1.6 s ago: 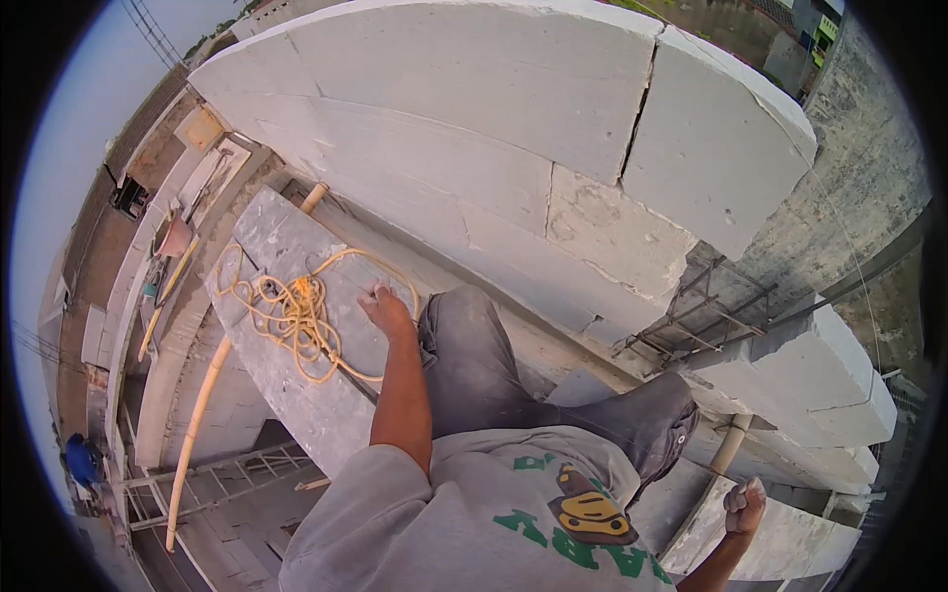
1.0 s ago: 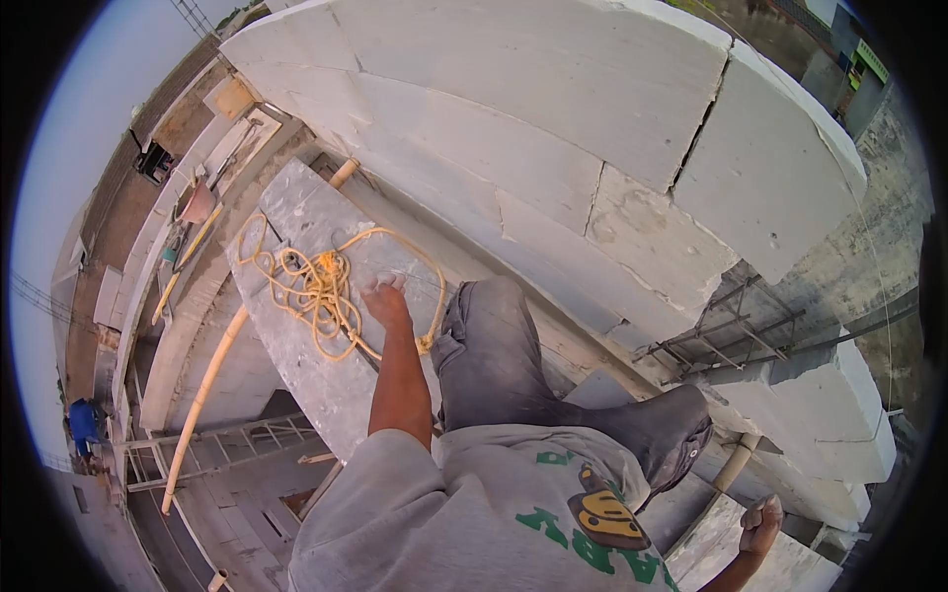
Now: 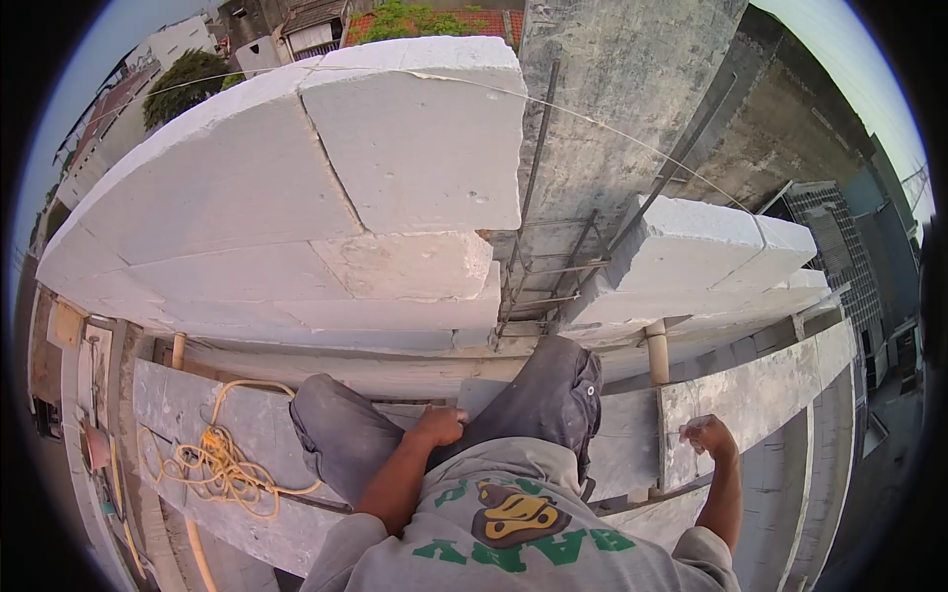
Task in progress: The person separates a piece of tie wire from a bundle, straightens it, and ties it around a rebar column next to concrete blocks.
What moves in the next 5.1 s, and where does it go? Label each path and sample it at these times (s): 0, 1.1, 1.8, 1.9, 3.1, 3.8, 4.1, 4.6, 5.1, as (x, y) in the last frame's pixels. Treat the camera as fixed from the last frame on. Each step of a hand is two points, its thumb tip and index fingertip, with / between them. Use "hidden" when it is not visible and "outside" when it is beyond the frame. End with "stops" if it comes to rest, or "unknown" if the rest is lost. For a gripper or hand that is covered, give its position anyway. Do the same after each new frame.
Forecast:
thin piece of tie wire: (690, 431) (619, 380) (758, 366) (780, 379) (776, 406) (761, 257) (734, 189) (666, 133) (669, 141)
left hand: (454, 430)/(465, 421) (549, 362)/(544, 351) (516, 287)/(499, 267) (518, 280)/(496, 257) (509, 213)/(484, 204) (494, 205)/(473, 197) (471, 196)/(448, 195) (491, 173)/(489, 176) (486, 180)/(493, 174)
right hand: (686, 430)/(686, 439) (676, 408)/(676, 405) (811, 529)/(803, 532) (813, 541)/(805, 543) (763, 542)/(750, 543) (771, 283)/(769, 272) (737, 211)/(735, 186) (669, 127)/(662, 119) (680, 144)/(661, 136)

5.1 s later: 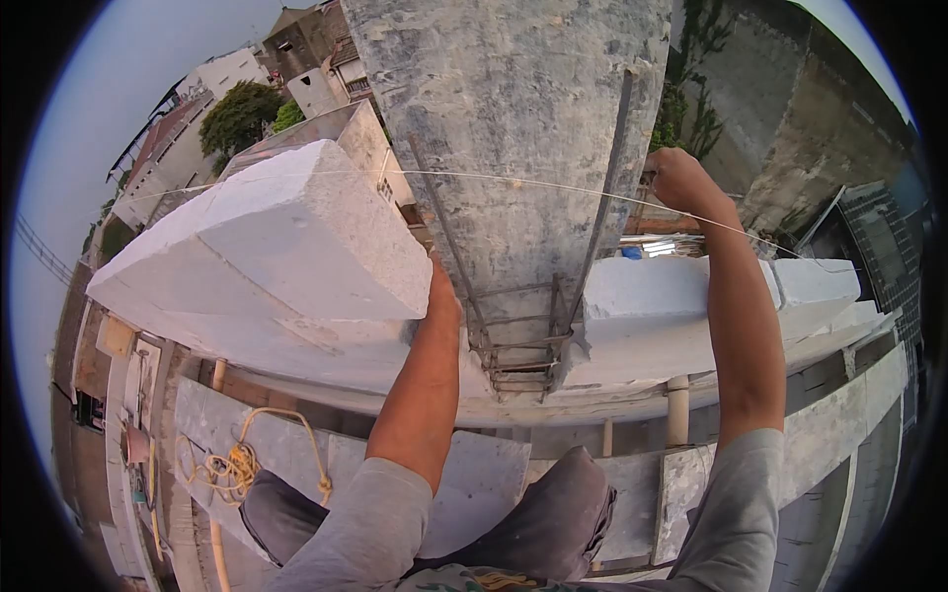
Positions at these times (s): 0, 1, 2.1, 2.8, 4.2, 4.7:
thin piece of tie wire: (646, 178) (674, 238) (618, 286) (615, 273) (641, 315) (594, 301)
left hand: (435, 249)/(447, 240) (429, 262)/(439, 261) (448, 284)/(444, 286) (450, 297)/(438, 285) (429, 338)/(430, 331) (424, 344)/(434, 333)
right hand: (661, 179)/(638, 172) (734, 238)/(739, 226) (586, 356)/(565, 362) (572, 334)/(551, 346) (613, 421)/(608, 397) (561, 384)/(558, 376)

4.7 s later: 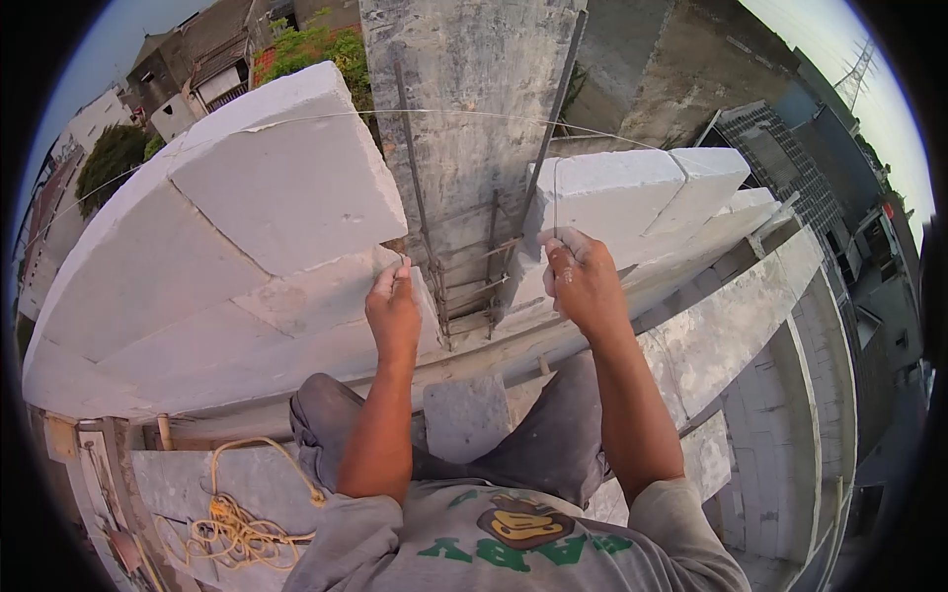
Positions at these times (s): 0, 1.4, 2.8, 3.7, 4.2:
thin piece of tie wire: (555, 181) (540, 184) (539, 181) (542, 180) (538, 194)
left hand: (403, 270)/(406, 262) (401, 307)/(396, 295) (525, 180)/(485, 191) (541, 166)/(512, 172) (540, 167)/(508, 169)
right hand: (555, 244)/(546, 244) (538, 210)/(535, 185) (554, 212)/(538, 183) (550, 211)/(546, 192) (542, 240)/(541, 210)

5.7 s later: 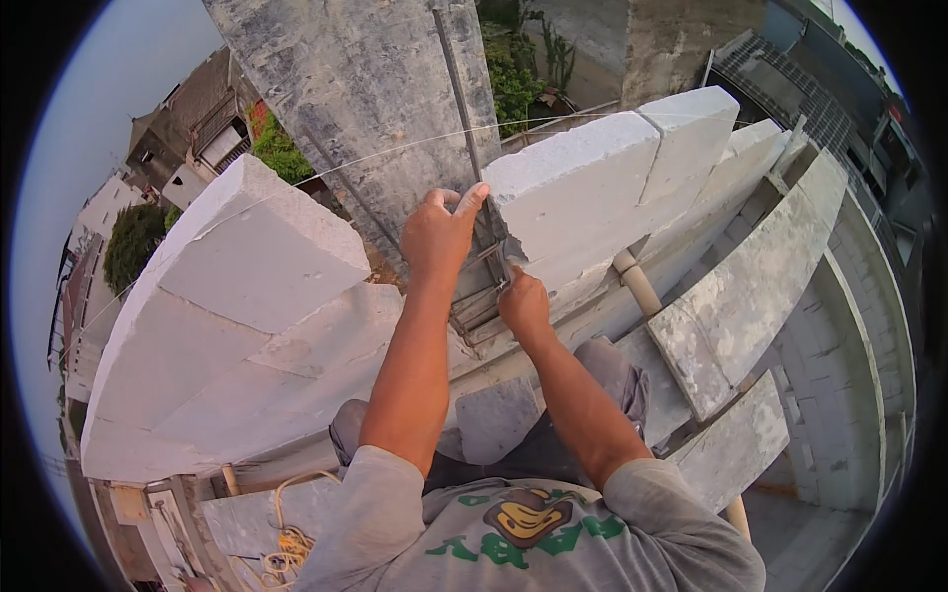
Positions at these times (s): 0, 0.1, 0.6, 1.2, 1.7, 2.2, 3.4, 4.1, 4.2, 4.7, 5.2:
left hand: (472, 189)/(453, 206) (447, 217)/(435, 223) (411, 313)/(396, 303) (430, 317)/(416, 309) (428, 317)/(426, 311) (431, 307)/(420, 296) (459, 342)/(447, 326) (460, 347)/(452, 328) (459, 350)/(452, 332) (453, 363)/(446, 346) (454, 354)/(448, 343)

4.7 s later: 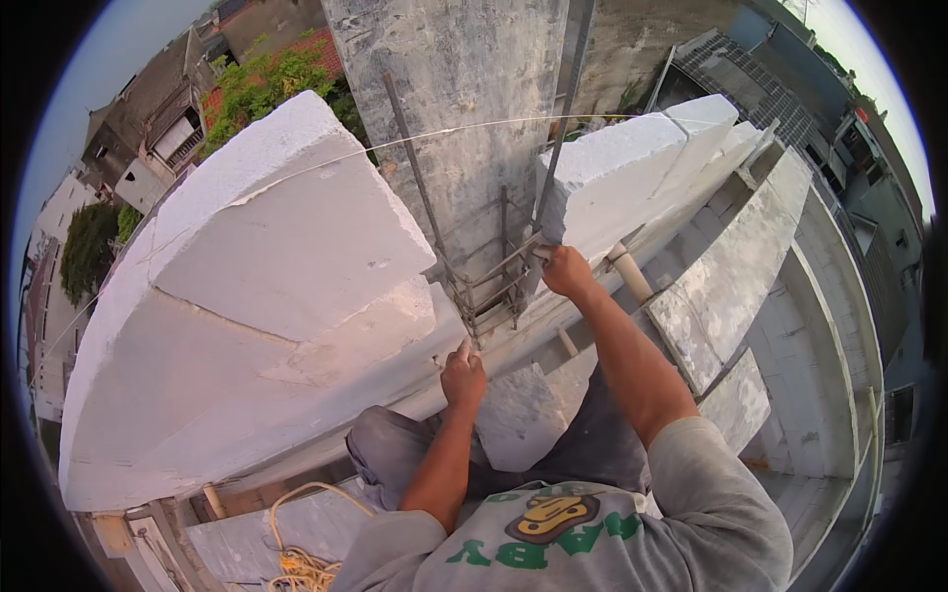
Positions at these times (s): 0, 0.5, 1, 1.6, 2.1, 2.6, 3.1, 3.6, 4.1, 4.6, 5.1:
thin piece of tie wire: (533, 252) (533, 261) (533, 273) (530, 289) (535, 289) (531, 285) (530, 285) (527, 288) (525, 293) stops
left hand: (477, 356)/(467, 339) (478, 347)/(468, 336) (480, 336)/(472, 327) (478, 340)/(471, 334) (479, 337)/(474, 331) (489, 326)/(477, 316) (512, 280)/(512, 265) (507, 276)/(508, 272) (514, 275)/(516, 285) (517, 282)/(513, 298) (511, 277)/(503, 278)
right hand: (546, 262)/(548, 256) (542, 274)/(540, 257) (549, 294)/(543, 268) (539, 310)/(533, 293) (545, 311)/(539, 291) (541, 301)/(531, 284) (538, 297)/(535, 286) (540, 300)/(533, 291) (538, 310)/(527, 297) (547, 310)/(539, 303) (540, 311)/(538, 309)

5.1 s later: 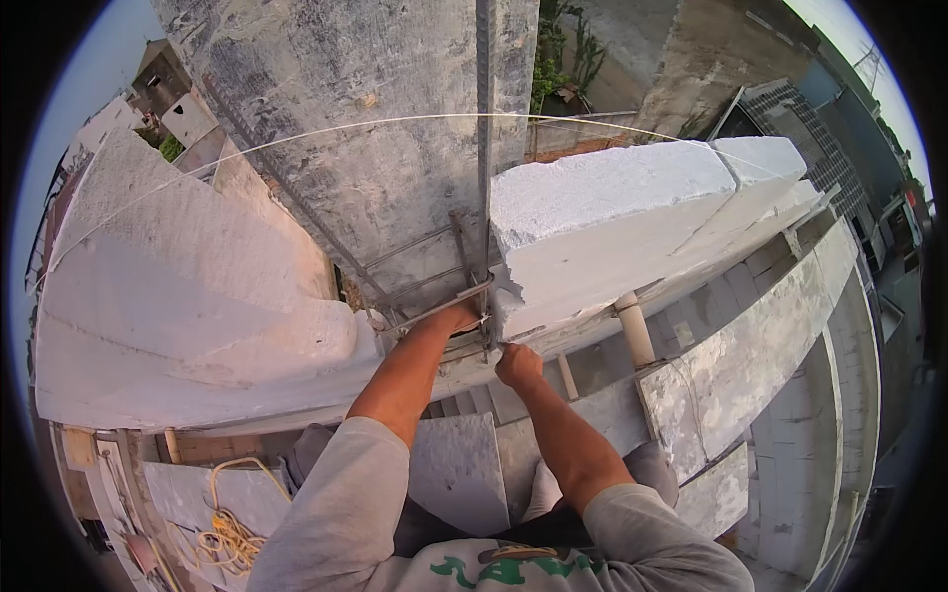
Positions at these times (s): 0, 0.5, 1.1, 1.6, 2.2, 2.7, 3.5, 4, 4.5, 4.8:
thin piece of tie wire: (493, 342) (498, 343) (528, 353) (539, 362) (522, 345) (519, 342) (525, 343) (526, 340) (525, 342) (547, 343)
left hand: (482, 312)/(475, 309) (474, 313)/(467, 300) (485, 314)/(478, 303) (435, 399)/(425, 379) (422, 375)/(414, 365) (427, 380)/(423, 372) (422, 387)/(417, 382) (440, 403)/(433, 399) (428, 400)/(422, 390) (428, 398)/(420, 391)
right hand: (505, 358)/(506, 354) (512, 357)/(511, 356) (559, 371)/(559, 368) (592, 382)/(582, 375) (556, 382)/(552, 368) (549, 367)/(547, 357) (554, 364)/(554, 358) (551, 362)/(549, 353) (551, 360)/(551, 355) (582, 353)/(579, 346)

